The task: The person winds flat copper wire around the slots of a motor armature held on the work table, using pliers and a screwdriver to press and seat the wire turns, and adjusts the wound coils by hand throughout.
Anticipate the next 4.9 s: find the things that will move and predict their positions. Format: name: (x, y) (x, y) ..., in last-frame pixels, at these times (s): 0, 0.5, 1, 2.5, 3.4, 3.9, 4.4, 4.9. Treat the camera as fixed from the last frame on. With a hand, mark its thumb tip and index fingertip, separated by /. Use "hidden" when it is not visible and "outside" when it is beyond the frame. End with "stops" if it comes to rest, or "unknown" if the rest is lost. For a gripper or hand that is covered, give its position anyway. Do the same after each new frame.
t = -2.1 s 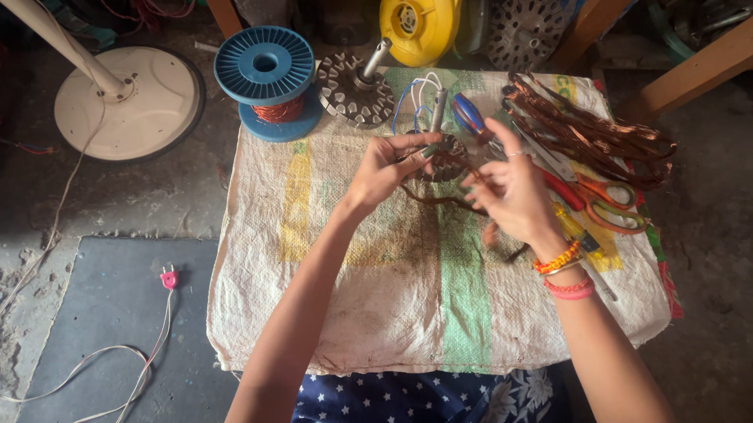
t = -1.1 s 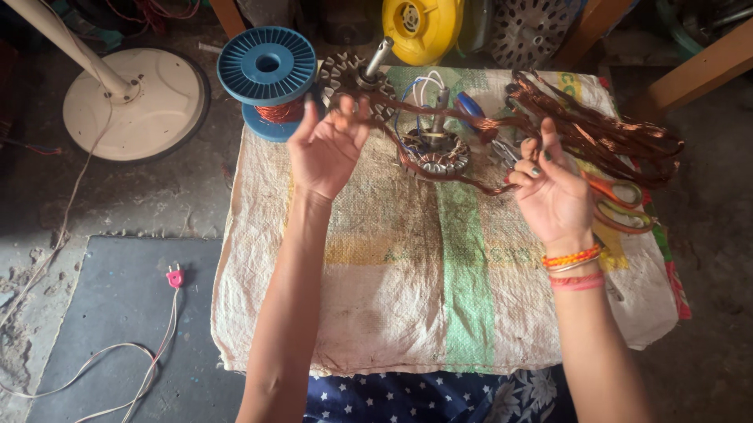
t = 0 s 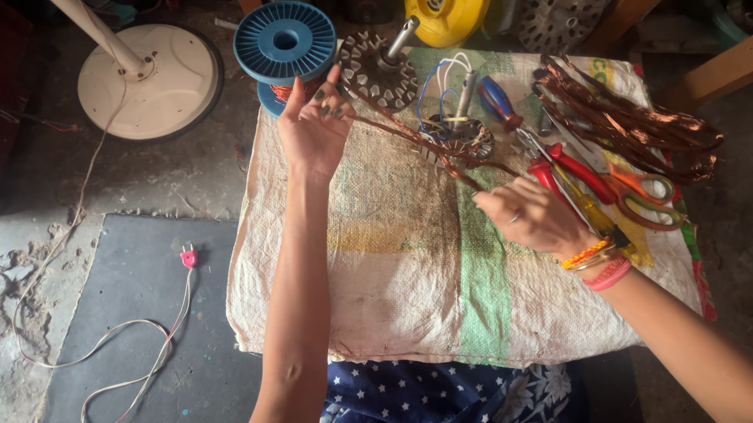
looped hank of copper wire: (429, 147) (487, 151) (439, 161) (486, 159) (649, 94) (634, 116) hidden hidden
left hand: (295, 81)/(331, 71) (407, 126)/(391, 149) (354, 97)/(343, 106) (400, 127)/(395, 139) (393, 110)/(398, 97) (416, 131)/(410, 105) (409, 138)/(420, 116) (423, 168)/(429, 102)
right hand: (488, 201)/(476, 193) (597, 151)/(610, 178) (532, 207)/(540, 220) (598, 162)/(607, 161) (705, 104)/(730, 108) (701, 140)/outside (483, 151)/(493, 108) (532, 151)/(535, 113)

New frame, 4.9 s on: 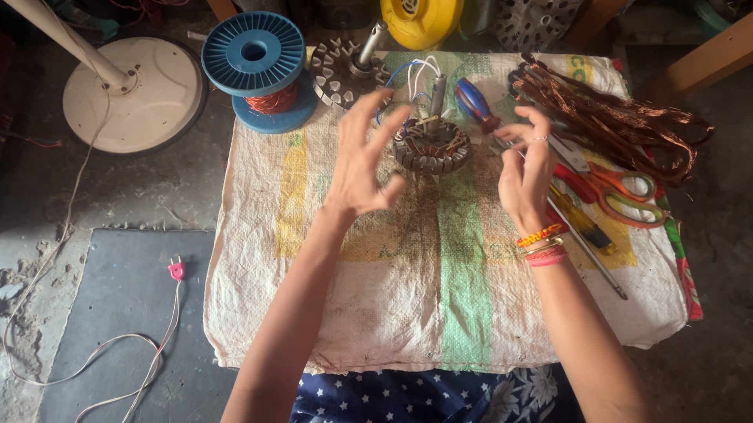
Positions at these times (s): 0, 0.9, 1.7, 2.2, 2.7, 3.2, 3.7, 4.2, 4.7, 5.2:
red-handled cutting pliers: (561, 180) (561, 180) (561, 180) (561, 180) (527, 165) (553, 121) (596, 65) (500, 179) (506, 189) (465, 206)
left hand: (407, 172)/(408, 106) (402, 163)/(414, 125) (419, 160)/(410, 123) (418, 154)/(400, 123) (419, 153)/(405, 121) (422, 152)/(407, 121) (419, 154)/(406, 123) (406, 157)/(404, 104) (405, 162)/(407, 114) (435, 157)/(417, 125)
right hand: (517, 150)/(518, 111) (470, 150)/(491, 111) (472, 145)/(502, 105) (559, 136)/(585, 97) (510, 175)/(550, 115) (547, 130)/(617, 89) (636, 60)/(656, 25) (504, 178)/(504, 144) (510, 186)/(516, 157) (479, 204)/(458, 186)

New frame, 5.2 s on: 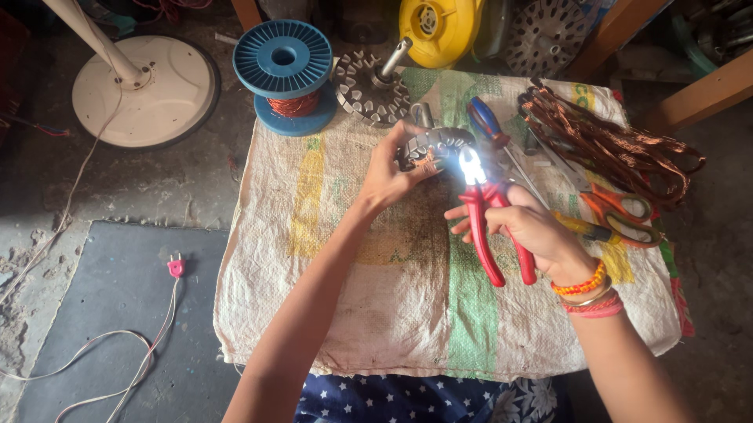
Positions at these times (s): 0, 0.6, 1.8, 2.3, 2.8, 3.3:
copper-wound motor armature with lead wires: (437, 150) (446, 154) stops
red-handled cutting pliers: (488, 211) (495, 202) (510, 188) (511, 182) (505, 185) (504, 192)
left hand: (441, 170)/(425, 139) (450, 178)/(439, 137) (451, 172)/(442, 135) (453, 173)/(448, 139) (449, 169)/(443, 133) (449, 172)/(442, 137)
right hand: (483, 218)/(463, 199) (486, 204)/(478, 190) (518, 194)/(510, 199) (521, 186)/(524, 201) (511, 190)/(508, 159) (511, 200)/(495, 172)

